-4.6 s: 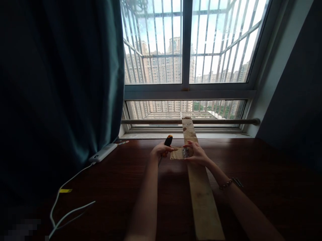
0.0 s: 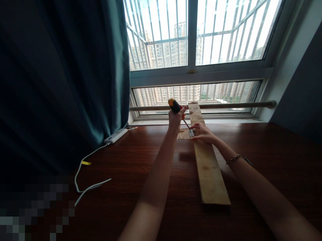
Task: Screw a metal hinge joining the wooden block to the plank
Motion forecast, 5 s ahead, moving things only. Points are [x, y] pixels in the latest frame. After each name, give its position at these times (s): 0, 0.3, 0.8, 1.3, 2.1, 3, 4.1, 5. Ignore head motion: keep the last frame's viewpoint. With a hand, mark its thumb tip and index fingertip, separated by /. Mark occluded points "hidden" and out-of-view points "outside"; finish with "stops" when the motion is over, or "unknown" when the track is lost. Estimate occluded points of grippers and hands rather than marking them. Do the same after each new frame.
black and orange screwdriver: [180, 113] [180, 113] [179, 112] [180, 112] [180, 112] [182, 110] [185, 111] [187, 111]
left hand: [187, 106]/[183, 108] [188, 106]/[183, 109] [186, 105]/[182, 110] [187, 106]/[182, 110] [189, 108]/[182, 110] [187, 107]/[181, 104] [187, 106]/[183, 102] [190, 108]/[185, 101]

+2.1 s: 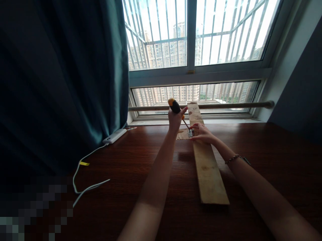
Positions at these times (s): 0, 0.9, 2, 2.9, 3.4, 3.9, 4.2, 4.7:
black and orange screwdriver: [179, 112] [181, 110] [184, 111] [186, 111] [185, 114] stops
left hand: [188, 108]/[181, 110] [186, 107]/[180, 104] [186, 107]/[182, 102] [189, 108]/[184, 101] [194, 112]/[183, 106] [192, 108]/[185, 101] [194, 111]/[184, 105] [192, 110]/[184, 105]

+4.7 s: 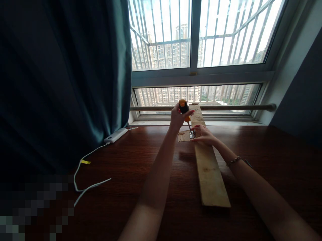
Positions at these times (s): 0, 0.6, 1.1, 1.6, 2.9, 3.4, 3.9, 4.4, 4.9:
left hand: [195, 111]/[187, 106] [195, 111]/[184, 107] [194, 112]/[188, 104] [193, 110]/[188, 107] [196, 113]/[186, 107] [195, 113]/[188, 106] [190, 108]/[185, 107] [188, 109]/[182, 107] [188, 109]/[182, 108]

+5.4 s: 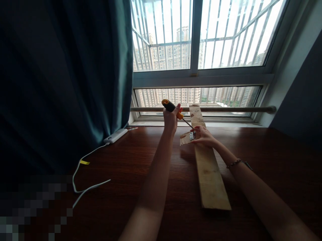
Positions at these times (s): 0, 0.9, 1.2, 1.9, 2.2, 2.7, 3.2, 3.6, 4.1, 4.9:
black and orange screwdriver: [177, 113] [173, 112] [171, 111] [182, 114] [182, 114] [184, 114] [191, 115] [195, 113] [194, 115] [198, 110]
left hand: [181, 104]/[174, 106] [174, 103]/[168, 105] [174, 103]/[168, 105] [185, 106]/[179, 108] [186, 107]/[179, 107] [190, 108]/[183, 108] [198, 113]/[192, 109] [201, 114]/[195, 104] [203, 113]/[192, 108] [201, 108]/[202, 107]
right hand: [193, 142]/[194, 130] [196, 141]/[200, 127] [196, 140]/[199, 128] stops

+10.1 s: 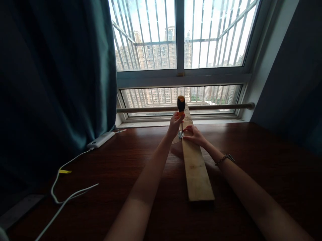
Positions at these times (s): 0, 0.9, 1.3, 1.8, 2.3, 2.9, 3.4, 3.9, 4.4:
left hand: [184, 114]/[183, 115] [187, 115]/[185, 118] [185, 116]/[181, 113] [179, 114]/[183, 111] [187, 115]/[183, 114] [184, 114]/[186, 110] [192, 118]/[188, 117] [185, 115]/[185, 116] [179, 113]/[184, 115]

